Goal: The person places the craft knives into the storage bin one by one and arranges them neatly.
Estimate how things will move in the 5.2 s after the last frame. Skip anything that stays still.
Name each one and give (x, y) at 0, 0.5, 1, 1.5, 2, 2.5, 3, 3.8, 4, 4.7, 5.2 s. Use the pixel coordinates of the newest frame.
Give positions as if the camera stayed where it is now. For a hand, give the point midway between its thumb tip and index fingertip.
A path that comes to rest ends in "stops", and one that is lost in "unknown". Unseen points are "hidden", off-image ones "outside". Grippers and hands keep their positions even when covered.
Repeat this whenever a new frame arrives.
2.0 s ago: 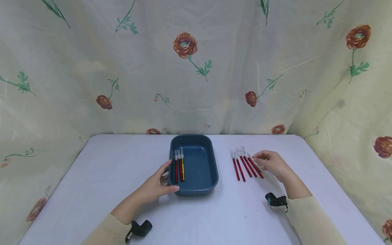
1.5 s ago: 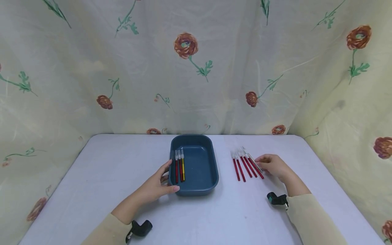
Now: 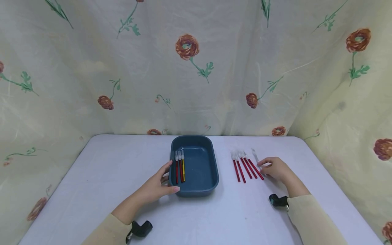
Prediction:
silver craft knife: (258, 162) (260, 163) (260, 161) (255, 158) (240, 155) (227, 154) (206, 154) (191, 161) (189, 162) (187, 164) (186, 166)
right hand: (260, 166) (260, 167) (259, 162) (254, 157) (243, 157) (230, 156) (212, 156) (196, 159) (194, 160) (192, 163) (191, 165)

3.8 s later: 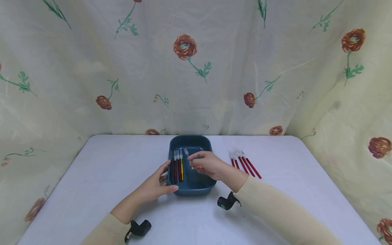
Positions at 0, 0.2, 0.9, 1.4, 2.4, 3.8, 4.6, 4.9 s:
right hand: (195, 158) (192, 159) (191, 162) (190, 164) (190, 166) (222, 158) (251, 155) (253, 157)

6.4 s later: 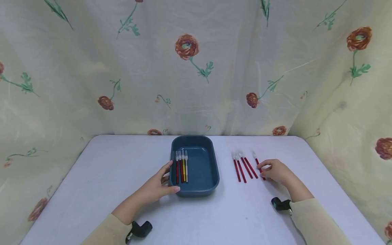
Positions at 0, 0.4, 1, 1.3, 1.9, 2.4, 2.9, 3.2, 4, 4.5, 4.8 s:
red craft knife: (259, 166) (260, 166) (259, 165) (253, 163) (239, 157) (221, 156) (204, 158) (198, 159) (191, 165) stops
right hand: (260, 169) (260, 169) (259, 166) (254, 162) (240, 158) (224, 157) (208, 158) (202, 159) (195, 160) (194, 164) (194, 165)

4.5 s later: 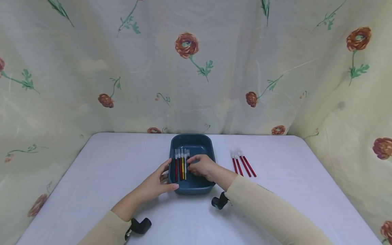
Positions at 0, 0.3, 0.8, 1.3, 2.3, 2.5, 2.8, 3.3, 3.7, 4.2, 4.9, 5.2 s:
right hand: (193, 162) (193, 163) (193, 165) (197, 160) (230, 154) (235, 155) (243, 156) (249, 159) (250, 162) (250, 166) stops

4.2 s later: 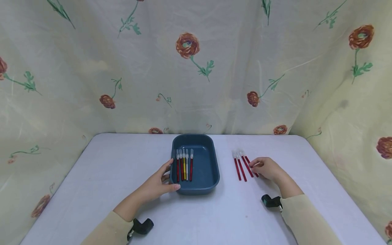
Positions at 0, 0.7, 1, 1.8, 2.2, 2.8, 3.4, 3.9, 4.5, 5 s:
red craft knife: (251, 165) (252, 164) (253, 163) (250, 157) (239, 151) (221, 151) (206, 152) (199, 157) (195, 163) (193, 164)
right hand: (252, 166) (254, 167) (254, 167) (250, 159) (241, 154) (224, 152) (209, 153) (202, 156) (198, 161) (197, 161)

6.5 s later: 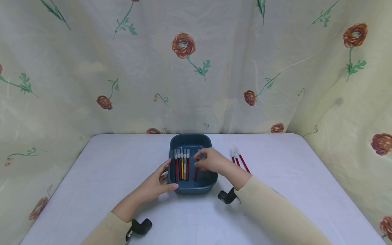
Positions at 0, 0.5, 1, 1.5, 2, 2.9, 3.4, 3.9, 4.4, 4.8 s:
red craft knife: (243, 163) (243, 163) (243, 163) (243, 163) (243, 163) (244, 162) (244, 162) (245, 162) (243, 158) (238, 154)
right hand: (199, 159) (211, 154) (227, 154) (241, 159) (245, 163) (246, 166) (246, 166) (246, 166) (244, 161) (241, 157)

